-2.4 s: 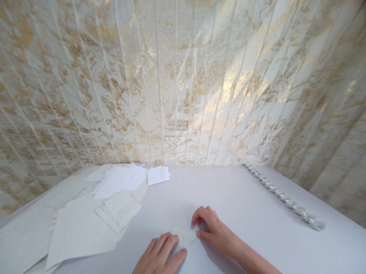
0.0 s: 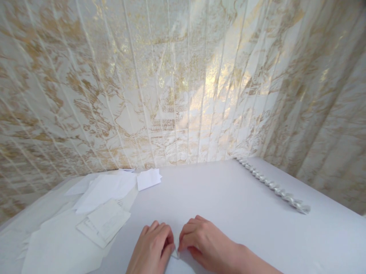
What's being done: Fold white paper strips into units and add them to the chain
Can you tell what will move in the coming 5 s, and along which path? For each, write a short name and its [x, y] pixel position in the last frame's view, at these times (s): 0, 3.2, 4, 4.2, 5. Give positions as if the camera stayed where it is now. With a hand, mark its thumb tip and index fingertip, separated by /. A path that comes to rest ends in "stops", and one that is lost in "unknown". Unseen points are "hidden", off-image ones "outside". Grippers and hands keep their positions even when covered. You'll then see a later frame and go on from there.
small folded white paper: [176, 253] [178, 251] [175, 250] [173, 250] [175, 245]
right hand: [191, 248]/[179, 260] [189, 239]/[177, 241] [182, 243]/[177, 245] [181, 240]/[179, 247] [188, 238]/[181, 230]

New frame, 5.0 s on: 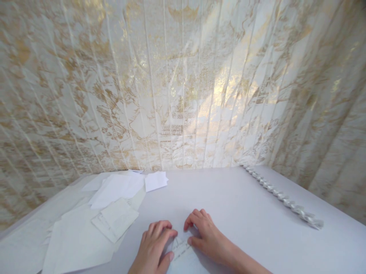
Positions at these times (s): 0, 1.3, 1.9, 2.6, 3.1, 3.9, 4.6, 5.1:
small folded white paper: [180, 247] [181, 244] [180, 245] [176, 246] [179, 243] [176, 244] [174, 246] [174, 252]
left hand: [169, 254]/[177, 238] [174, 246]/[173, 253] [173, 243]/[172, 251] [167, 244]/[172, 246] [170, 247]/[175, 248] [169, 247]/[175, 243] [167, 243]/[174, 245] [170, 254]/[174, 254]
right hand: [193, 242]/[186, 234] [188, 249]/[185, 249] [186, 246]/[188, 247] [182, 253]/[177, 261] [195, 246]/[187, 261] [185, 256]/[178, 255] [180, 259]/[182, 258] [183, 252]/[180, 255]

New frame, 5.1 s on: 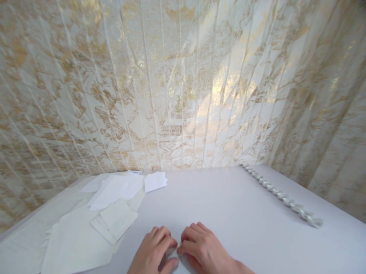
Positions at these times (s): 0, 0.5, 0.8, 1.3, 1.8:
left hand: [171, 254]/[175, 254] [168, 245]/[174, 254] [169, 247]/[174, 254] stops

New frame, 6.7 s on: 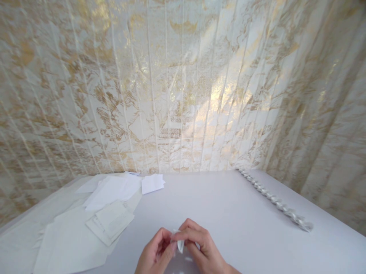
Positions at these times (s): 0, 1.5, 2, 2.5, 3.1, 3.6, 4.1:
right hand: [184, 237]/[171, 243] [180, 252]/[174, 245] [180, 252]/[173, 256] [176, 256]/[172, 257] [175, 257]/[173, 258] [175, 252]/[176, 254] [185, 244]/[180, 249]

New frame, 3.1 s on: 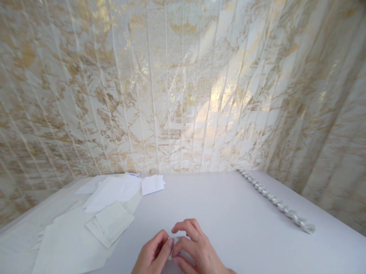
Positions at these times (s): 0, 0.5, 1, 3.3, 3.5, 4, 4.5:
small folded white paper: [174, 245] [174, 244] [177, 243] [176, 255] [177, 247] [180, 252] [178, 242]
right hand: [175, 260]/[173, 260] [175, 254]/[176, 256] [185, 246]/[180, 251] [175, 248]/[184, 257] [179, 243]/[187, 255] [179, 243]/[184, 249] [177, 239]/[187, 249]

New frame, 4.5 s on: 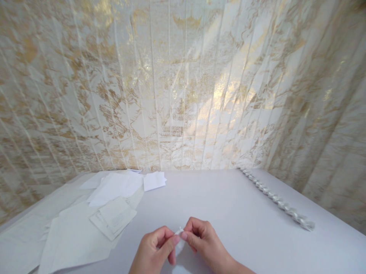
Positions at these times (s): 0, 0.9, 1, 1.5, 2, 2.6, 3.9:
left hand: [180, 233]/[172, 257] [175, 233]/[176, 230] [176, 234]/[177, 232] [177, 236]/[173, 244] [176, 234]/[172, 239] [178, 231]/[170, 250] [177, 230]/[173, 247]
right hand: [179, 233]/[188, 243] [183, 236]/[182, 233] [184, 236]/[183, 235] [180, 238]/[181, 237] [182, 231]/[180, 230] [185, 233]/[179, 226] [179, 240]/[182, 245]

